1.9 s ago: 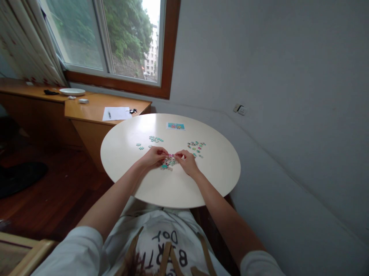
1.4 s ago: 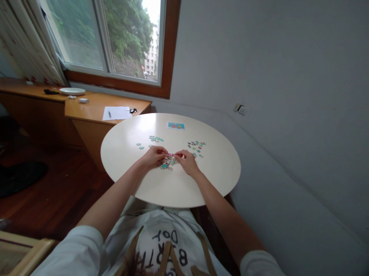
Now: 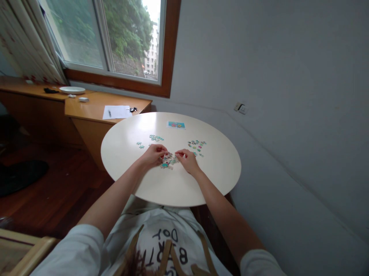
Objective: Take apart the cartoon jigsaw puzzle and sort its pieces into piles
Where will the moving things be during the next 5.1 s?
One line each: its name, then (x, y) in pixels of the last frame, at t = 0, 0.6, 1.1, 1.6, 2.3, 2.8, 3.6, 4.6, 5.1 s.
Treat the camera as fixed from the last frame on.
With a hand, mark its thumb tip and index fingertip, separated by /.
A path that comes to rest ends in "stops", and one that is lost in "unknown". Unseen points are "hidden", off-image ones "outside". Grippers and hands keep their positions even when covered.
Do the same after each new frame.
pink puzzle piece: (170, 155) (171, 155) (172, 155) (189, 145) (205, 152) hidden hidden hidden hidden
right hand: (176, 155)/(175, 155) (173, 155)/(172, 157) (174, 155)/(173, 158) (192, 148)/(191, 150) (206, 152)/(207, 155) (204, 149)/(203, 152) (195, 150)/(195, 153) stops

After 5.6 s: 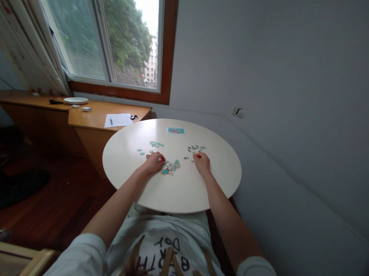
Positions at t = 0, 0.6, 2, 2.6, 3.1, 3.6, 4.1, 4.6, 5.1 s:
blue puzzle piece: hidden (166, 161) (162, 149) (162, 147) (161, 147) (158, 147) (157, 146) (161, 147) (168, 152)
left hand: (165, 162)/(165, 163) (165, 162)/(165, 163) (164, 151)/(164, 147) (162, 149)/(162, 145) (161, 149)/(160, 144) (161, 147)/(159, 145) (160, 145)/(158, 143) (163, 148)/(162, 145) (169, 154)/(170, 150)
right hand: (194, 155)/(194, 158) (194, 155)/(194, 159) (192, 155)/(193, 159) (192, 155)/(194, 159) (192, 155)/(193, 159) (192, 155)/(194, 160) (192, 156)/(193, 159) (192, 155)/(193, 159) (173, 163)/(169, 153)

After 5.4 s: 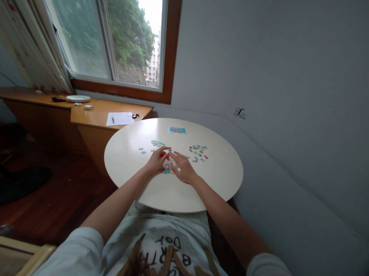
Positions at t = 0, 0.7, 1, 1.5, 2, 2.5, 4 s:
blue puzzle piece: (170, 151) (183, 145) (201, 152) (202, 153) hidden hidden hidden
left hand: (170, 154)/(172, 149) (170, 153)/(169, 143) (169, 153)/(169, 144) (169, 152)/(169, 145) (165, 151)/(166, 148) (160, 153)/(162, 152) (168, 162)/(170, 161)
right hand: (170, 166)/(167, 154) (182, 156)/(181, 146) (204, 154)/(204, 152) (202, 153)/(206, 151) (208, 153)/(207, 151) (189, 156)/(186, 155) (172, 170)/(172, 168)

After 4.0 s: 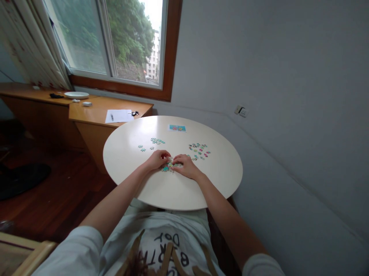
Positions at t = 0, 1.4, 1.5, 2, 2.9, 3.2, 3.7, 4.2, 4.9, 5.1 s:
light green puzzle piece: (171, 159) (167, 153) (168, 153) stops
dark green and yellow puzzle piece: (174, 163) (181, 156) (181, 155) (181, 154) (182, 153) (182, 154) (183, 152) (183, 152) (186, 153) (187, 153)
left hand: (168, 160)/(170, 159) (170, 155)/(168, 151) (170, 155)/(168, 151) (170, 156)/(167, 151) (171, 157)/(167, 151) (171, 157)/(168, 152) (170, 158)/(166, 154) stops
right hand: (172, 168)/(172, 166) (181, 155)/(182, 153) (181, 155)/(182, 153) (181, 155)/(182, 152) (181, 156)/(183, 150) (181, 157)/(183, 151) (181, 157)/(183, 151) (181, 157)/(184, 151) (183, 154)/(184, 150) (184, 154)/(184, 150)

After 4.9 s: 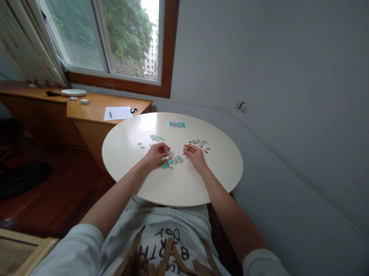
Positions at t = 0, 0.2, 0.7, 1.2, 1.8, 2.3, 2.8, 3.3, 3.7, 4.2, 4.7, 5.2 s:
right hand: (183, 151)/(184, 147) (184, 150)/(184, 146) (186, 147)/(189, 147) (184, 148)/(189, 149) (189, 144)/(190, 147) (187, 147)/(190, 146) (186, 148)/(191, 148) (184, 147)/(191, 150) (189, 145)/(191, 148) (187, 147)/(191, 147) (185, 147)/(192, 148) (184, 148)/(192, 150)

